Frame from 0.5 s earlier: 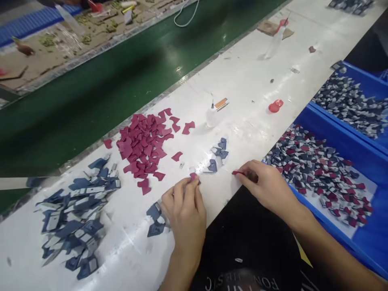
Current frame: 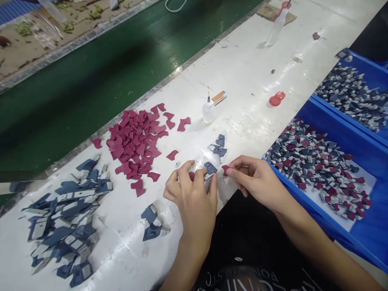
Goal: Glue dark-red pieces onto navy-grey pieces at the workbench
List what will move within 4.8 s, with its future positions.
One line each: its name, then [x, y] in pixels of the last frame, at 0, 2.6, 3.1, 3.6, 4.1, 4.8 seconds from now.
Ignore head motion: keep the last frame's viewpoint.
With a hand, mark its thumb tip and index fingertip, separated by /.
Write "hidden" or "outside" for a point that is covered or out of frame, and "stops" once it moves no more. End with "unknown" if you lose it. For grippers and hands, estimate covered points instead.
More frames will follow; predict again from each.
dark-red piece: [226, 170] hidden hidden hidden hidden [202, 182]
navy-grey piece: [210, 169] [210, 179] [213, 179] [214, 180] [215, 179] [195, 190]
left hand: [212, 174]/[208, 173] [205, 199]/[214, 189] [211, 191]/[216, 192] [209, 195]/[218, 193] [211, 195]/[217, 189] [196, 190]/[204, 193]
right hand: [222, 169]/[227, 174] [205, 179]/[217, 192] [209, 176]/[220, 190] [208, 180]/[220, 193] [207, 180]/[222, 192] [183, 157]/[180, 159]

